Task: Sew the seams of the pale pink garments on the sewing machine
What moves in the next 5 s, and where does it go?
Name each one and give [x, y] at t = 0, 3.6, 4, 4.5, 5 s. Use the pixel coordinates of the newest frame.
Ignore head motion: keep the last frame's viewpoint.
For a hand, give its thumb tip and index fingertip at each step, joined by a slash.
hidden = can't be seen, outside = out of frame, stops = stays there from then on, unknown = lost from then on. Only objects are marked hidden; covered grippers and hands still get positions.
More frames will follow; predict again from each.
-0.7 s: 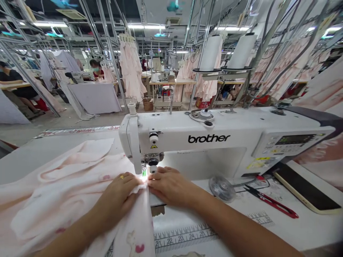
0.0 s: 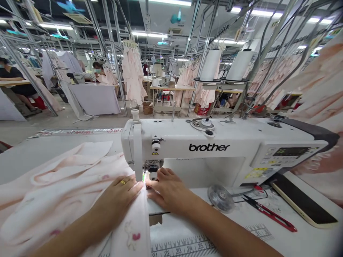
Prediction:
pale pink printed garment: [75, 193] [28, 255] [46, 239] [59, 212] [75, 191]
left hand: [129, 193]/[143, 188] outside [100, 198]/[92, 209] [122, 212]/[138, 197] [133, 196]/[141, 188]
right hand: [148, 195]/[148, 188] outside outside outside outside

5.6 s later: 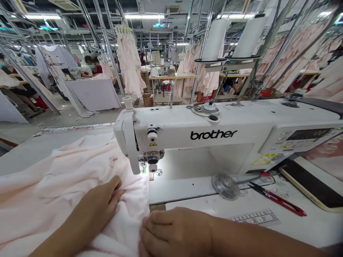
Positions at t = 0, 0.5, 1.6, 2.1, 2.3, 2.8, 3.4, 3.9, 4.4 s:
pale pink printed garment: [78, 189] [77, 188] [74, 190] [80, 183] [82, 181] [78, 185] [78, 186] [79, 181] [83, 185]
left hand: [119, 188]/[114, 196] [113, 194]/[138, 183] [122, 187]/[127, 182] [125, 175]/[139, 173] [127, 166]/[133, 172] [132, 193]/[133, 194] [139, 181]/[134, 185] [142, 184]/[131, 189] [133, 187]/[138, 186]
right hand: outside/[145, 241] [144, 240]/[153, 243] [149, 203]/[150, 208] [152, 192]/[153, 198] [151, 184]/[153, 191] [150, 181]/[148, 178] [149, 183]/[151, 187] [153, 187]/[149, 190] [153, 187]/[150, 190]

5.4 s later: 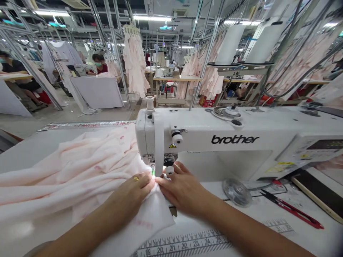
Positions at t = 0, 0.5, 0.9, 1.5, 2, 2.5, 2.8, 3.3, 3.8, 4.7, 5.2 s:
pale pink printed garment: [88, 182] [91, 176] [88, 176] [86, 173] [84, 173] [84, 173] [85, 172] [86, 173] [87, 174] [86, 175] [92, 174]
left hand: [138, 191]/[156, 187] [142, 183]/[153, 182] [142, 185]/[153, 183] [140, 182]/[153, 183] [138, 194]/[148, 194] [144, 191]/[149, 197] [139, 193]/[147, 195] [150, 198]/[152, 207] [148, 197]/[151, 203] [147, 204]/[158, 205] [145, 198]/[156, 191]
right hand: [163, 187]/[157, 184] [161, 199]/[158, 193] [159, 224]/[155, 209] [154, 241]/[157, 222] [154, 240]/[157, 222] [156, 239]/[158, 216] [158, 230]/[157, 217] [161, 220]/[157, 215] [163, 208]/[162, 207] [163, 203]/[162, 204] [165, 208]/[163, 206]

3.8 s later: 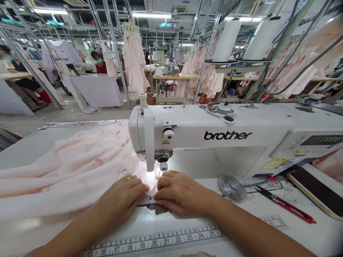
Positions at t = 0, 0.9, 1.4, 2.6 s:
pale pink printed garment: [83, 170] [82, 171] [89, 171] [82, 162]
left hand: [144, 192]/[147, 198] [143, 199]/[153, 200] [141, 193]/[152, 187] [135, 179]/[149, 169]
right hand: [157, 203]/[157, 202] [158, 198]/[158, 200] [160, 203]/[158, 201] [153, 193]/[156, 177]

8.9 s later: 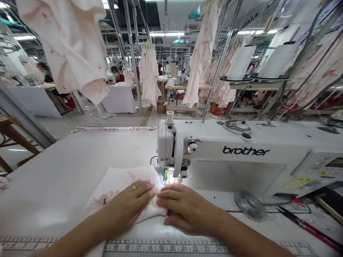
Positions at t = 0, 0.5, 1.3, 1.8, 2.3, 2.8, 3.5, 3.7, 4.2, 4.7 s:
pale pink printed garment: [121, 200] [125, 196] [132, 184] [131, 185] [132, 183] [130, 186] [132, 180] [133, 180] [128, 179] [122, 181]
left hand: [144, 203]/[159, 194] [151, 194]/[164, 190] [153, 183]/[167, 182] [154, 190]/[167, 190] [155, 190]/[170, 194] [162, 187]/[163, 191] [156, 195]/[169, 193] [156, 185]/[169, 183] [155, 178]/[168, 180] [149, 165]/[157, 169]
right hand: [164, 223]/[156, 204] [168, 215]/[165, 203] [169, 208]/[170, 198] [171, 203]/[171, 195] [174, 197]/[169, 191] [167, 189]/[171, 190] [173, 199]/[170, 194] [172, 200]/[169, 186] [172, 197]/[170, 185] [172, 193]/[171, 185]

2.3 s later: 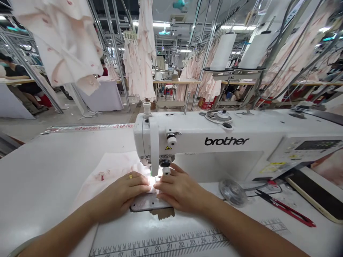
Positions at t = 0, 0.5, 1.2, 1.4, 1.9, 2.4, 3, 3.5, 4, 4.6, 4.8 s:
pale pink printed garment: [110, 187] [109, 190] [112, 183] [112, 183] [107, 182] [102, 184] [103, 218] [105, 210] [103, 206] stops
left hand: [138, 191]/[154, 192] [146, 186]/[148, 190] [140, 195]/[154, 192] [140, 184]/[154, 181] [140, 177]/[153, 178] [133, 164]/[142, 168] [136, 220]/[131, 219] [143, 184]/[147, 181] [133, 190]/[153, 182] [138, 189]/[153, 184] [138, 192]/[153, 190]
right hand: [158, 195]/[154, 189] [151, 187]/[157, 188] [157, 198]/[155, 192] [157, 198]/[153, 184] [157, 196]/[155, 183] [157, 191]/[156, 183] [152, 204]/[156, 198] [153, 204]/[155, 191] [156, 190]/[159, 190] stops

